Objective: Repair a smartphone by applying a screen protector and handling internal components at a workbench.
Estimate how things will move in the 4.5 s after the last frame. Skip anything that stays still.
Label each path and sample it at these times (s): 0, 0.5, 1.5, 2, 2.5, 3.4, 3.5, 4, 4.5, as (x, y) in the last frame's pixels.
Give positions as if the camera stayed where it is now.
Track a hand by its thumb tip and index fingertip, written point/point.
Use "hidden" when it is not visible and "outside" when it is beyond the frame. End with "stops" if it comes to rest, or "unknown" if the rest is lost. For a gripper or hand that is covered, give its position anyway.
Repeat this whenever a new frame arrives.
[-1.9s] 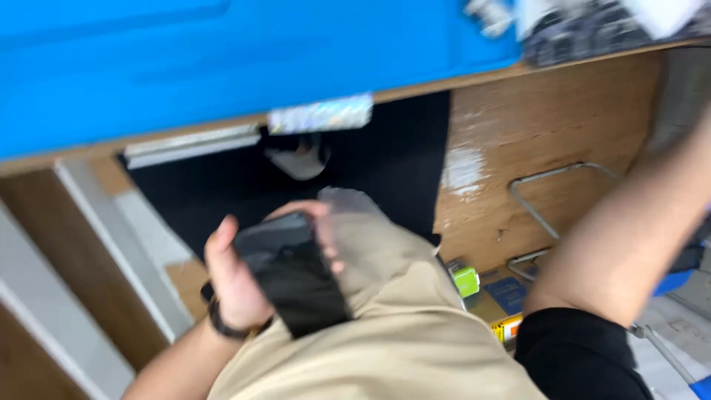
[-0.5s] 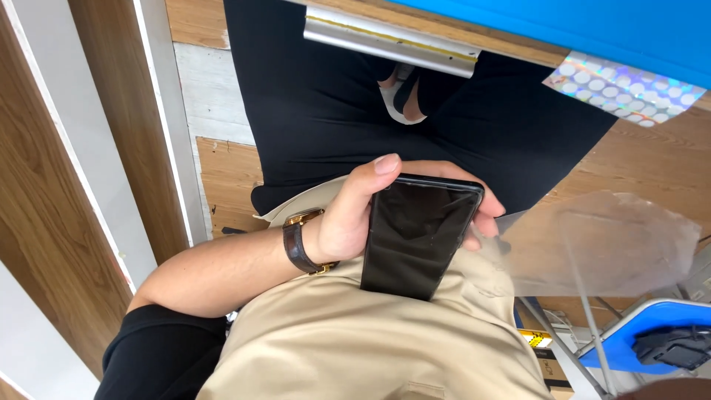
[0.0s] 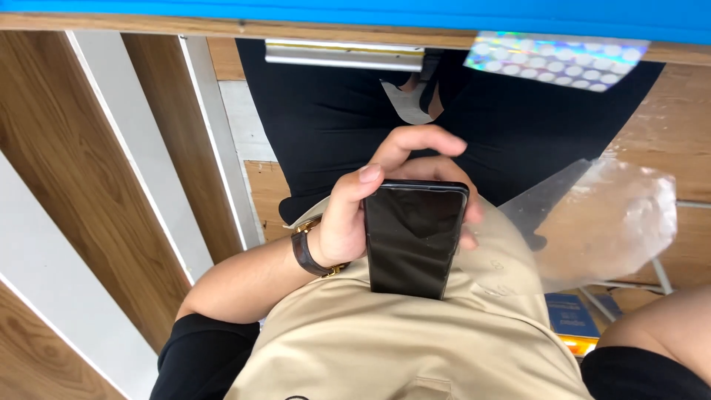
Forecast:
black smartphone: (412, 239) (462, 258) (428, 259) (456, 178) (448, 249) (430, 268) (429, 267) (417, 258) (393, 255)
clear plastic sheet: (589, 222) (587, 221) (525, 237) hidden hidden (511, 271) (509, 271) (533, 254) (524, 212)
left hand: (381, 169)/(457, 152) (459, 184)/(517, 215) (425, 172)/(473, 193) (469, 112)/(510, 140) (453, 168)/(500, 192) (416, 181)/(458, 211) (415, 180)/(454, 208) (405, 177)/(457, 202) (357, 180)/(419, 178)

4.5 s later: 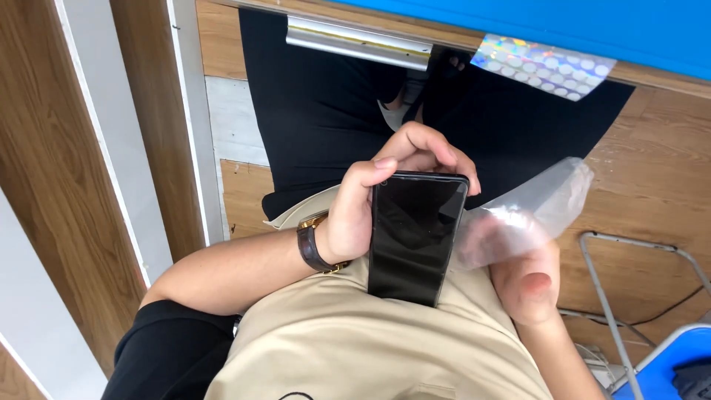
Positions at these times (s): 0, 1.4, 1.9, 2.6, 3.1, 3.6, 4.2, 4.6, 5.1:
black smartphone: (413, 238) (385, 238) (374, 234) (371, 240) (373, 230) (380, 227) (400, 227) (403, 238) (391, 241)
clear plastic sheet: (524, 217) (538, 298) (522, 286) (516, 298) (497, 292) (506, 283) (563, 232) (565, 280) (496, 292)
left hand: (391, 161)/(442, 169) (379, 157)/(406, 189) (363, 161)/(392, 183) (367, 176)/(391, 199) (360, 168)/(384, 190) (369, 164)/(394, 184) (400, 167)/(425, 194) (411, 176)/(429, 206) (404, 184)/(418, 208)
right hand: (546, 284)/(471, 246) (464, 224)/(472, 269) (456, 216)/(464, 258) (455, 230)/(462, 266) (452, 218)/(457, 244) (458, 213)/(469, 254) (463, 255)/(463, 278) (473, 244)/(466, 273) (475, 230)/(481, 266)

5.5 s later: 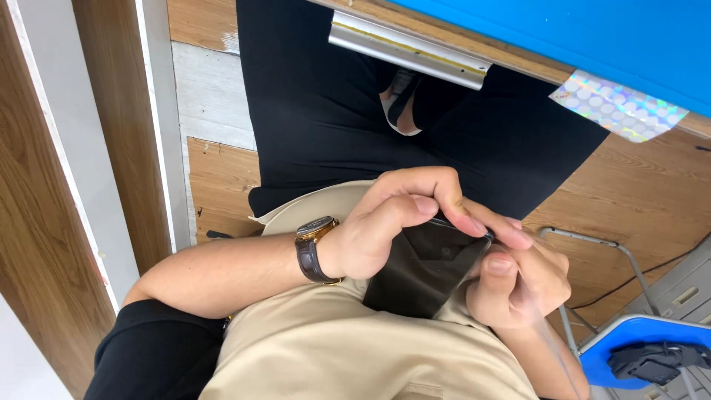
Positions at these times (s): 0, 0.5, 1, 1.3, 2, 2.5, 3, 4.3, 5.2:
black smartphone: (423, 270) (434, 264) (433, 260) (432, 267) (421, 271) (433, 269) (441, 268) (429, 258) (429, 252)
clear plastic sheet: (535, 317) (597, 263) (555, 308) (585, 316) (557, 327) (562, 263) (545, 295) (532, 269) (595, 270)
left hand: (442, 202)/(457, 235) (452, 196)/(474, 226) (447, 191)/(470, 224) (457, 203)/(476, 233) (448, 210)/(469, 244) (452, 208)/(472, 236) (460, 207)/(476, 235) (444, 195)/(463, 223) (446, 192)/(471, 219)
right hand: (507, 259)/(475, 273) (521, 258)/(488, 285) (482, 265)/(474, 281) (504, 254)/(503, 291) (499, 257)/(491, 292) (494, 268)/(477, 286) (499, 256)/(490, 286) (526, 229)/(496, 252) (504, 231)/(494, 270)

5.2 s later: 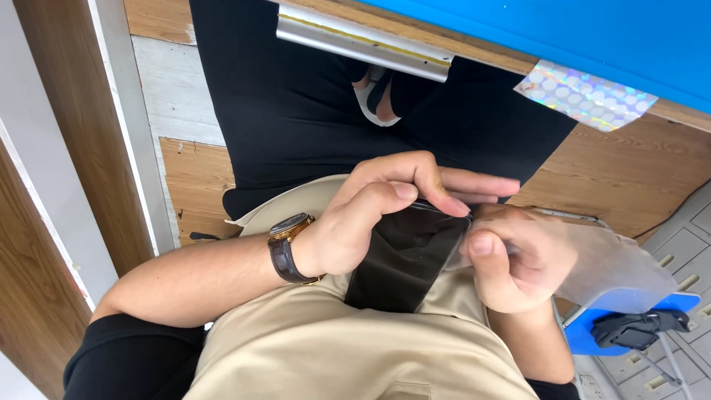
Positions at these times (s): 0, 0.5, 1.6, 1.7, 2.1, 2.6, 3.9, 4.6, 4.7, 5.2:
black smartphone: (404, 259) (412, 272) (432, 298) (428, 299) (422, 282) (418, 273) (394, 279) (403, 279) (399, 274) (406, 283)
clear plastic sheet: (572, 264) (508, 266) (532, 267) (544, 278) (540, 250) (510, 217) (529, 214) (527, 229) (522, 232) (499, 235)
left hand: (418, 196)/(446, 222) (421, 191)/(438, 217) (448, 222)/(459, 251) (449, 227)/(462, 258) (439, 209)/(459, 240) (422, 184)/(445, 205) (398, 192)/(434, 220) (408, 193)/(439, 223) (398, 193)/(438, 212) (408, 204)/(477, 226)
right hand: (482, 229)/(474, 267) (457, 244)/(449, 267) (486, 235)/(472, 264) (483, 246)/(469, 271) (474, 259)/(486, 280) (473, 247)/(459, 251) (475, 223)/(461, 268) (489, 238)/(467, 265) (479, 240)/(468, 264) (468, 262)/(455, 282)

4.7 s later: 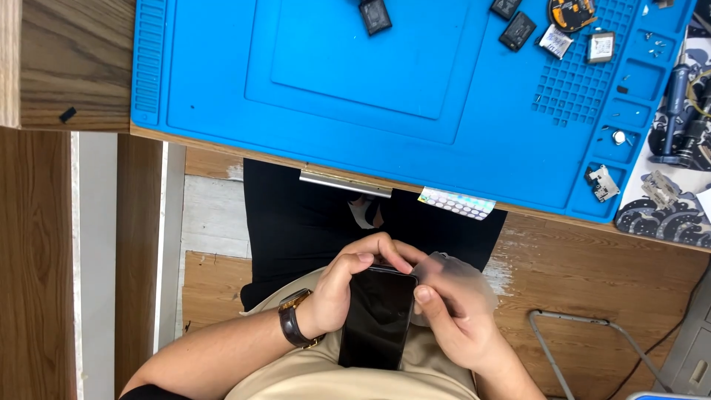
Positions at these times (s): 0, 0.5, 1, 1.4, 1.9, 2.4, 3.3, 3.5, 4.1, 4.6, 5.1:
black smartphone: (378, 318) (381, 322) (376, 329) (375, 332) (364, 339) (371, 348) (391, 329) (394, 325) (403, 334) (378, 329) (370, 328)
clear plastic sheet: (455, 284) (446, 292) (439, 300) (439, 291) (440, 281) (450, 299) (443, 288) (426, 274) (412, 259) (419, 258) (424, 269)
left hand: (372, 260)/(401, 275) (376, 264)/(427, 283) (376, 267)/(422, 290) (371, 270)/(422, 290) (356, 275)/(407, 298) (365, 283)/(419, 308) (372, 266)/(414, 280) (366, 266)/(411, 281) (374, 270)/(416, 286) (362, 260)/(406, 272) (346, 271)/(398, 280)
right hand: (425, 288)/(430, 316) (425, 309)/(426, 335) (420, 311)/(427, 333) (420, 300)/(396, 261) (420, 309)/(422, 323) (417, 343)/(429, 366) (415, 342)/(419, 349) (417, 337)/(422, 348) (423, 315)/(423, 336) (411, 304)/(414, 331) (407, 302)/(408, 329)

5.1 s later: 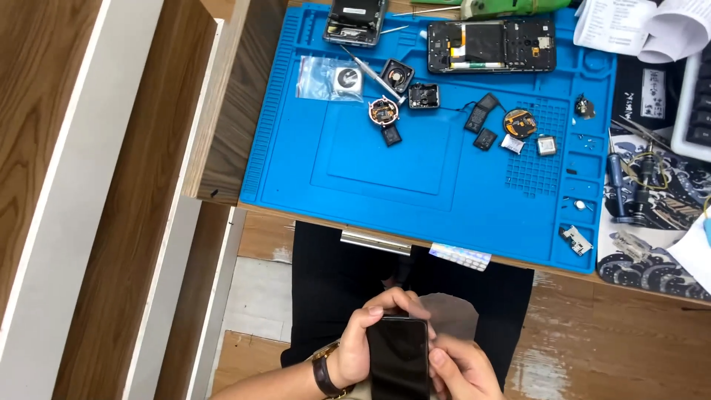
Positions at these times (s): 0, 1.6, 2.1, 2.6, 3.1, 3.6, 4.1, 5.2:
black smartphone: (399, 360) (437, 318) (441, 327) (425, 383) (420, 383) (426, 369) (431, 361) (456, 338)
clear plastic sheet: (447, 319) hidden hidden (497, 363) (489, 361) (493, 360) (503, 349) (468, 342)
left hand: (378, 307)/(421, 320) (440, 288)/(467, 306) (442, 295)/(478, 287) (413, 321)/(474, 341) (399, 321)/(463, 356) (401, 311)/(469, 351) (417, 309)/(472, 350) (443, 325)/(457, 357)

